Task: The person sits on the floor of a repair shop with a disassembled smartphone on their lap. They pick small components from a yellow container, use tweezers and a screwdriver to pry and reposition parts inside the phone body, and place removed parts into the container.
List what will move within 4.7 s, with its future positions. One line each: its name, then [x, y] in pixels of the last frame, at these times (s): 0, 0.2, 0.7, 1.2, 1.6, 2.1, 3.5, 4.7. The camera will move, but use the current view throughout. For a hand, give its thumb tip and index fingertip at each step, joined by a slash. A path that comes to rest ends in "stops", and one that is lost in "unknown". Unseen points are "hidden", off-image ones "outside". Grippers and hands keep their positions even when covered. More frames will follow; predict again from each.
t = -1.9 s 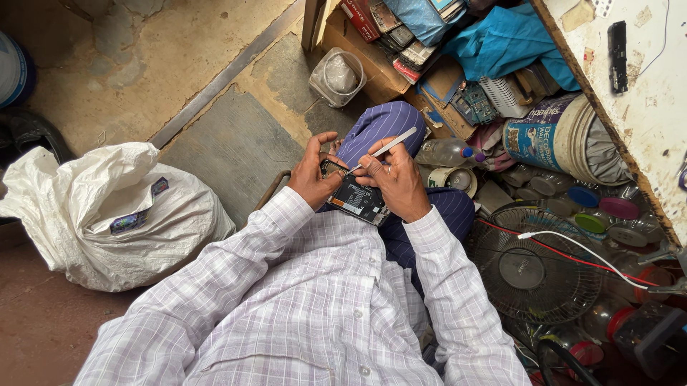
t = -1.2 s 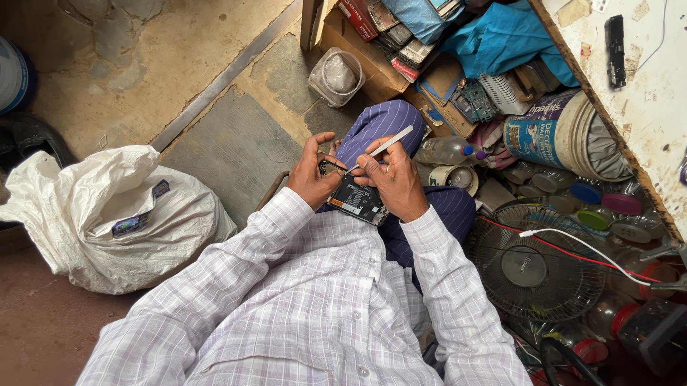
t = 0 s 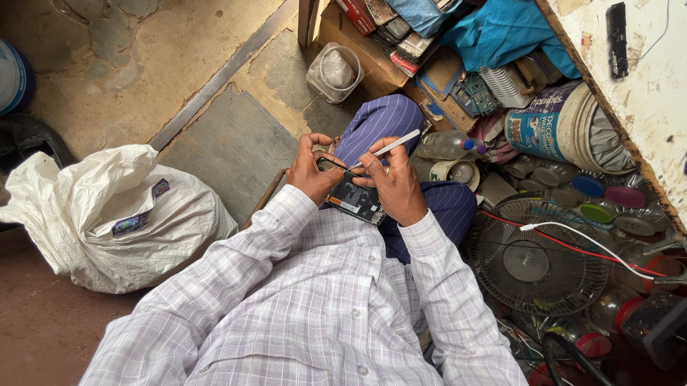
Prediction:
metal tweezers: [385, 149] [386, 154] [375, 154] [359, 156] [358, 157] [360, 161] [366, 164] [360, 164]
left hand: [338, 173]/[326, 141] [336, 171]/[327, 139] [337, 171]/[328, 135] [344, 170]/[331, 127] [345, 169]/[332, 125] [344, 170]/[331, 125] [347, 171]/[334, 123] [342, 170]/[327, 123]
right hand: [366, 155]/[371, 148] [369, 158]/[373, 154] [368, 162]/[366, 158] [356, 162]/[362, 159] [356, 165]/[362, 158] [362, 167]/[368, 163] [373, 172]/[381, 174] [361, 167]/[366, 164]

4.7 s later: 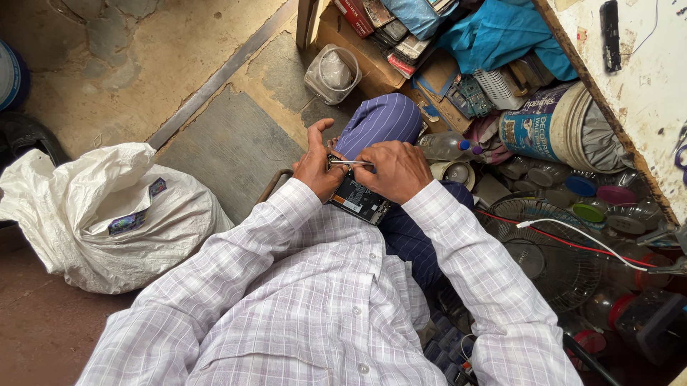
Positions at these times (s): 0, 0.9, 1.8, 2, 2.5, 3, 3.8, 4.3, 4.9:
opened black smartphone: [355, 193] [354, 194] [351, 193] [351, 192] [352, 190] [351, 176] [335, 189] [358, 202] [345, 166]
metal tweezers: [360, 163] [389, 184] [396, 182] [379, 178] [365, 178] [379, 164] [400, 196] [401, 155] [387, 118]
left hand: [341, 169]/[327, 122] [339, 171]/[326, 124] [335, 170]/[322, 125] [335, 169]/[322, 123] [336, 164]/[327, 118] [340, 152]/[328, 107] [315, 168]/[296, 131] [339, 199]/[347, 173] [326, 170]/[312, 132]
right hand: [360, 166]/[366, 163] [388, 190]/[390, 188] [385, 186]/[379, 182] [373, 181]/[370, 179] [370, 179]/[371, 172] [380, 168]/[375, 157] [381, 197]/[382, 180] [377, 174]/[372, 164] [373, 142]/[373, 120]

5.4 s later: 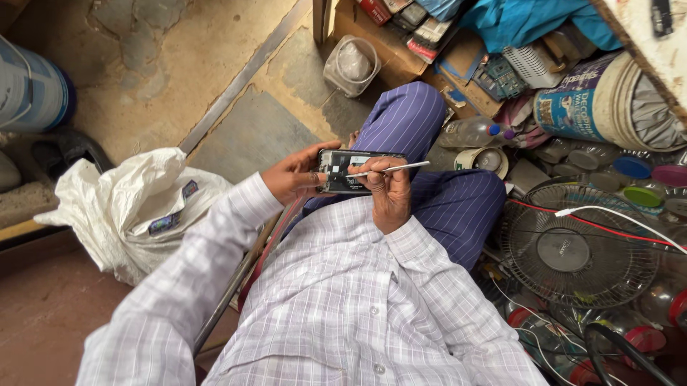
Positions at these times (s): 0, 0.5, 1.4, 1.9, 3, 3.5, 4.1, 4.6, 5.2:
metal tweezers: [389, 169] [379, 189] [375, 194] [375, 196] [371, 200] [372, 200] [371, 202] stops
left hand: [329, 181]/[339, 142] [335, 186]/[343, 135] [335, 193]/[343, 135] [342, 192]/[342, 136] [340, 192]/[343, 138] [341, 194]/[344, 140] [347, 195]/[349, 142] stops
right hand: [372, 173]/[375, 165] [363, 192]/[369, 185] [357, 195]/[361, 188] [354, 196]/[359, 190] [352, 199]/[357, 193] [351, 200]/[357, 194] stops

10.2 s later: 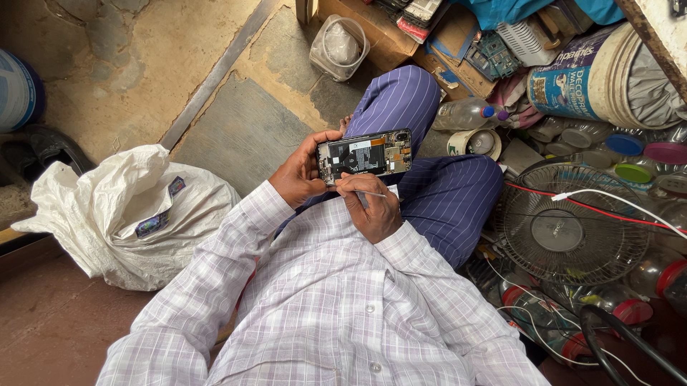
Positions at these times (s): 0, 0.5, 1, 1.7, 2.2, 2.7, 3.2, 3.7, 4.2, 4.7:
opened black smartphone: [364, 157] [365, 156] [365, 157] [366, 157] [363, 157] [470, 144] outside outside outside outside
metal tweezers: [361, 192] [360, 191] [362, 193] [360, 194] [372, 188] [566, 193] outside outside outside outside
left hand: [337, 188]/[340, 134] [337, 185]/[342, 135] [331, 183]/[340, 134] [334, 182]/[340, 134] [332, 164]/[337, 134] [415, 166]/[415, 105] outside outside outside outside
right hand: [339, 192]/[345, 184] [339, 193]/[345, 185] [340, 193]/[346, 187] [339, 191]/[345, 185] [353, 188]/[357, 181] [533, 188]/[533, 167] outside outside outside outside

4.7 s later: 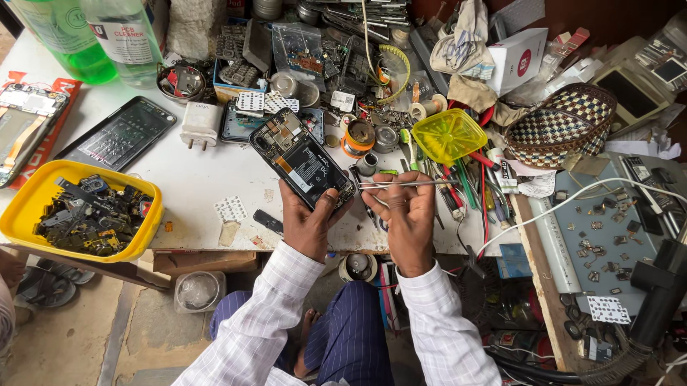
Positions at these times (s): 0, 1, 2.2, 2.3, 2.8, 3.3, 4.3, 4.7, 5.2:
opened black smartphone: [303, 164] [301, 164] [304, 162] [303, 162] [302, 163] [303, 163] [301, 163] [300, 162] [285, 170]
metal tweezers: [406, 184] [399, 189] [399, 191] [399, 192] [399, 197] [402, 200] [398, 199] [398, 198] [413, 191]
left hand: [331, 195]/[304, 165] [339, 198]/[305, 165] [340, 198]/[309, 165] [340, 198]/[309, 166] [339, 198]/[309, 167] [341, 198]/[310, 167] [341, 198]/[310, 168] [339, 197]/[308, 169] [322, 221]/[291, 177]
right hand: [396, 187]/[401, 179] [377, 190]/[389, 185] [377, 191]/[390, 185] [376, 190]/[389, 185] [372, 195]/[386, 189] [377, 196]/[391, 191] [372, 196]/[386, 191] [375, 196]/[389, 188] [422, 220]/[432, 203]

